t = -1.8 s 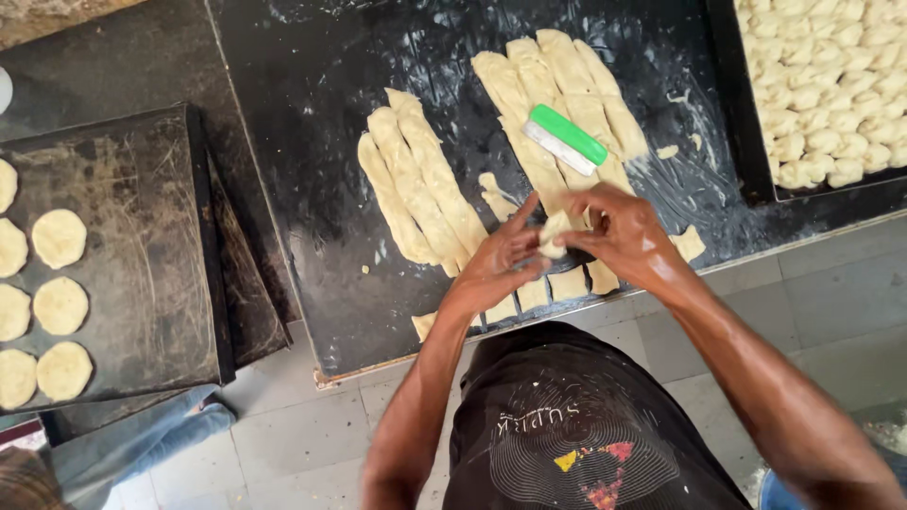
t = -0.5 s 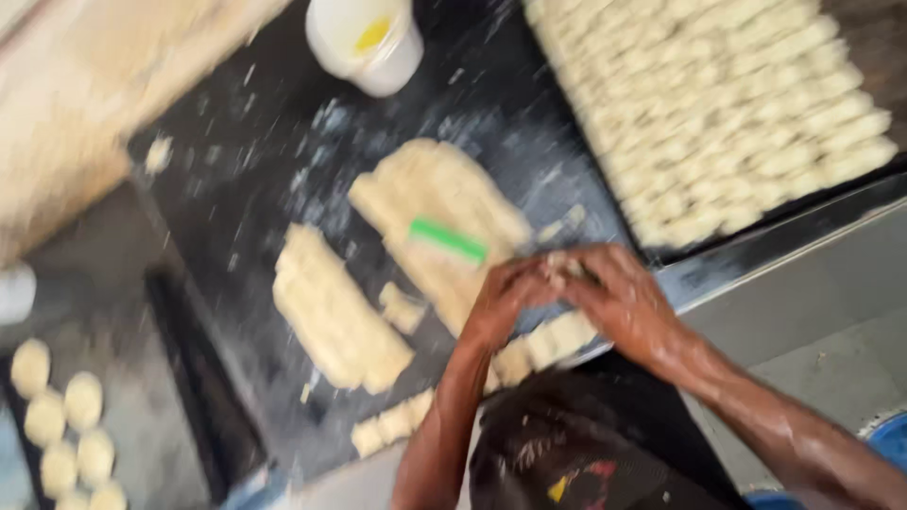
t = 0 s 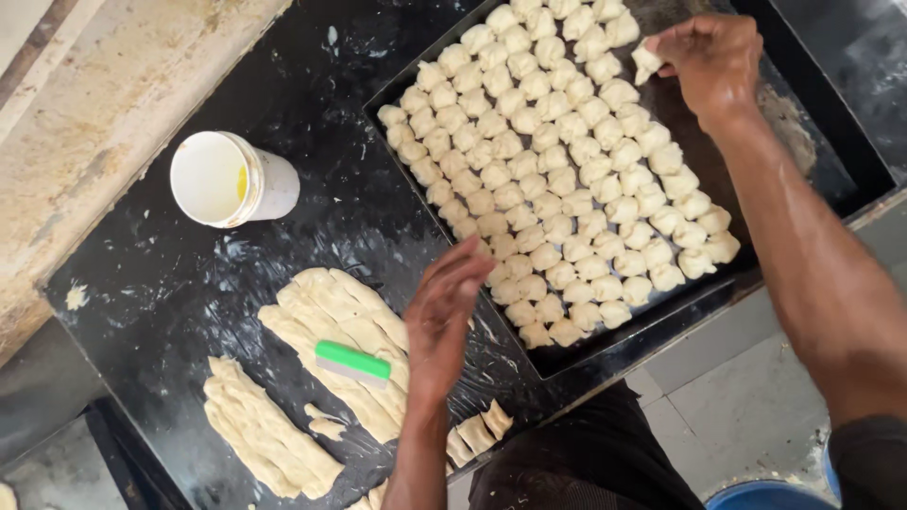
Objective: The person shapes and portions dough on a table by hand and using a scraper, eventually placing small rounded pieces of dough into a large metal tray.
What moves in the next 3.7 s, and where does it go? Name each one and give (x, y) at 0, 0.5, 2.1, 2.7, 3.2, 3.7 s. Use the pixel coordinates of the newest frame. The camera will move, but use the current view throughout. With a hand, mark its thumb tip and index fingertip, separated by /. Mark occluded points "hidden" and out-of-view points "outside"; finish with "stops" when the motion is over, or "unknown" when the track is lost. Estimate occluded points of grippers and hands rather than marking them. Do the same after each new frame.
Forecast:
small dough piece: (496, 419) (496, 419) (404, 482) (466, 389) (641, 156) (629, 167)
small dough piece: (476, 433) (476, 433) (476, 433) (476, 433) (459, 431) (442, 429)
left hand: (471, 287)/(477, 266) (454, 441)/(441, 418) outside (455, 405)/(460, 378) (504, 288)/(520, 258) (444, 443)/(436, 425)
right hand: (658, 47)/(658, 50) (560, 354)/(550, 345) outside/(388, 488) (462, 434)/(455, 403) (664, 146)/(652, 149) (571, 196)/(553, 192)

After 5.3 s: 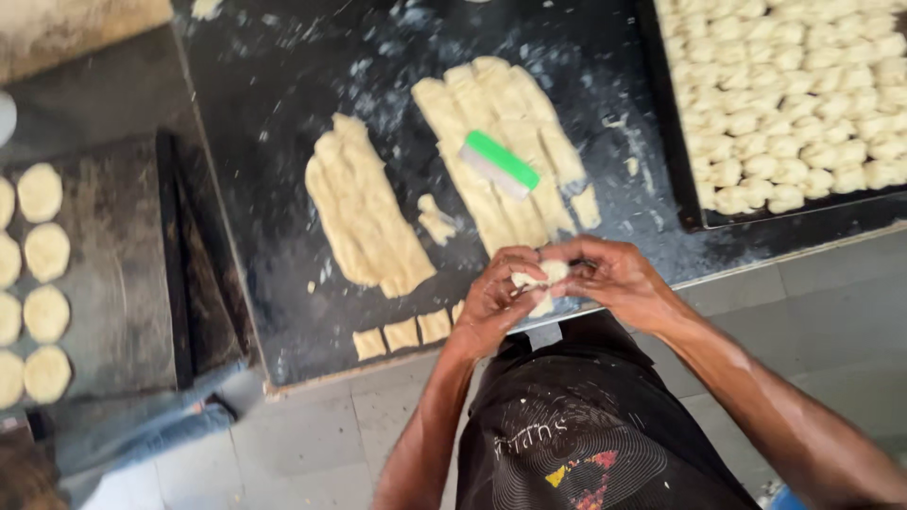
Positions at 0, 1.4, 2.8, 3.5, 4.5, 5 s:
small dough piece: hidden (561, 253) (500, 301) (642, 218) hidden hidden
small dough piece: (542, 260) (542, 260) (542, 260) (542, 260) (542, 260) (490, 291)
left hand: (539, 293)/(546, 271) (559, 282)/(569, 261) (501, 310)/(512, 280) (623, 227)/(625, 212) (531, 261)/(530, 243) (484, 301)/(490, 280)

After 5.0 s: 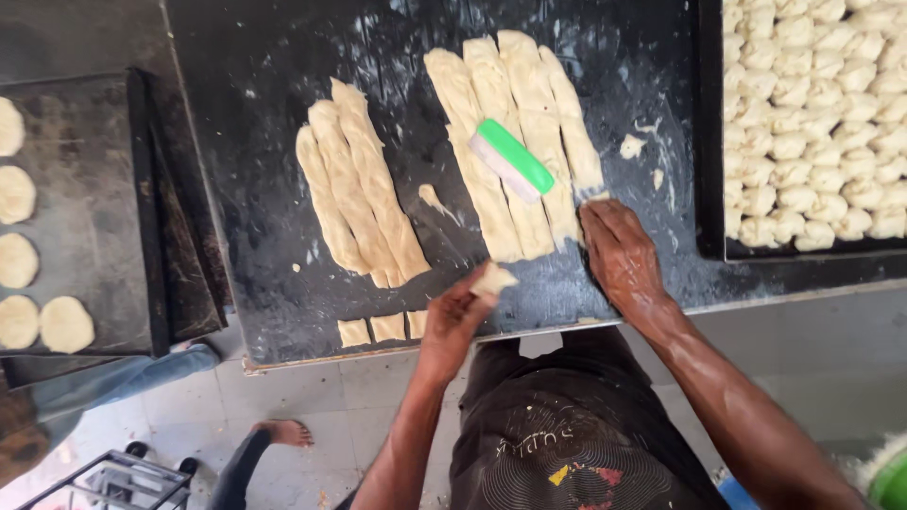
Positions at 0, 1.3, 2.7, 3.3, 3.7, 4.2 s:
small dough piece: (493, 280) (617, 300) hidden hidden hidden hidden
small dough piece: (458, 299) (458, 299) (465, 284) (509, 245) (558, 277) (573, 298)
left hand: (486, 290)/(495, 267) (604, 314)/(614, 281) (502, 286)/(511, 272) (540, 278)/(539, 252) (577, 310)/(584, 280) (586, 329)/(608, 308)
right hand: (591, 229)/(587, 210) (632, 304)/(625, 283) (839, 94)/(825, 73) (609, 255)/(605, 233) (612, 328)/(611, 313) (615, 363)/(613, 346)

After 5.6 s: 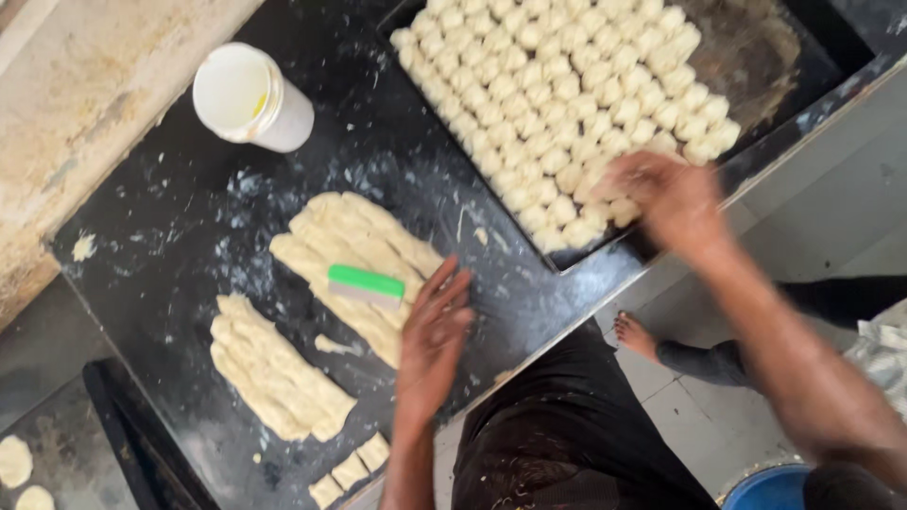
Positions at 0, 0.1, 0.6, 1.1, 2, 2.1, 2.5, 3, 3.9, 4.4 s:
small dough piece: (609, 181) (700, 73) hidden hidden hidden hidden hidden hidden hidden hidden
small dough piece: (374, 452) (375, 449) (380, 433) (388, 419) (440, 383) (442, 388) (485, 355) (635, 186) hidden hidden
small dough piece: (350, 472) (350, 472) (350, 472) (350, 472) (350, 472) (350, 472) (350, 472) (346, 465) (338, 452) (402, 411)
left hand: (463, 320)/(461, 288) (417, 322)/(419, 297) (376, 454)/(367, 432) (349, 446)/(365, 420) (429, 420)/(431, 386) (427, 421)/(430, 388) (471, 381)/(466, 353) (555, 271)/(556, 235) (319, 475)/(320, 457) (386, 442)/(383, 418)
right hand: (625, 181)/(615, 170) (717, 75)/(710, 75) (662, 108)/(654, 102) (424, 296)/(405, 284) (456, 429)/(425, 419) (453, 438)/(422, 427) (484, 382)/(469, 367) (653, 184)/(652, 177) (428, 277)/(420, 271) (494, 377)/(480, 367)

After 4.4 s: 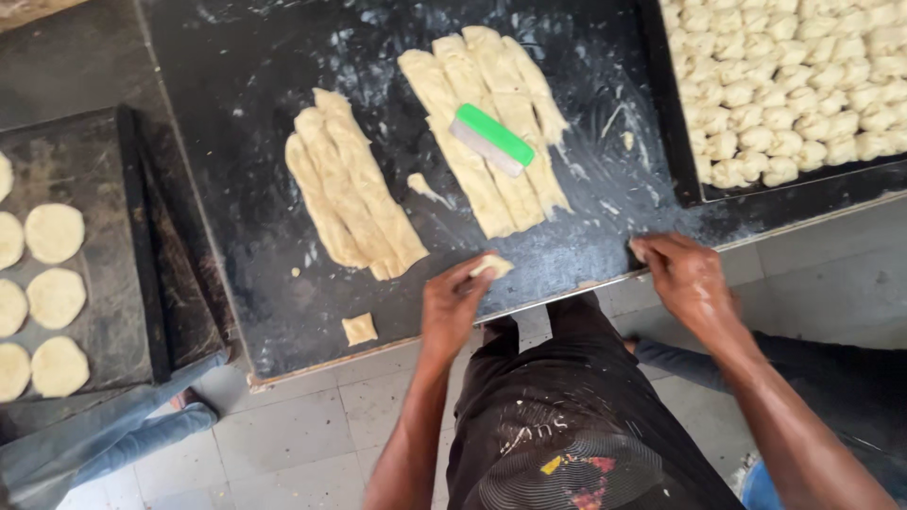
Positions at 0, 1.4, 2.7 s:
small dough piece: (492, 265) (799, 180) hidden
small dough piece: (359, 329) hidden (408, 323)
left hand: (494, 273)/(491, 254) (787, 195)/(799, 173) (410, 316)/(411, 306)
right hand: (633, 249)/(622, 233) (814, 189)/(823, 166) (591, 159)/(582, 148)

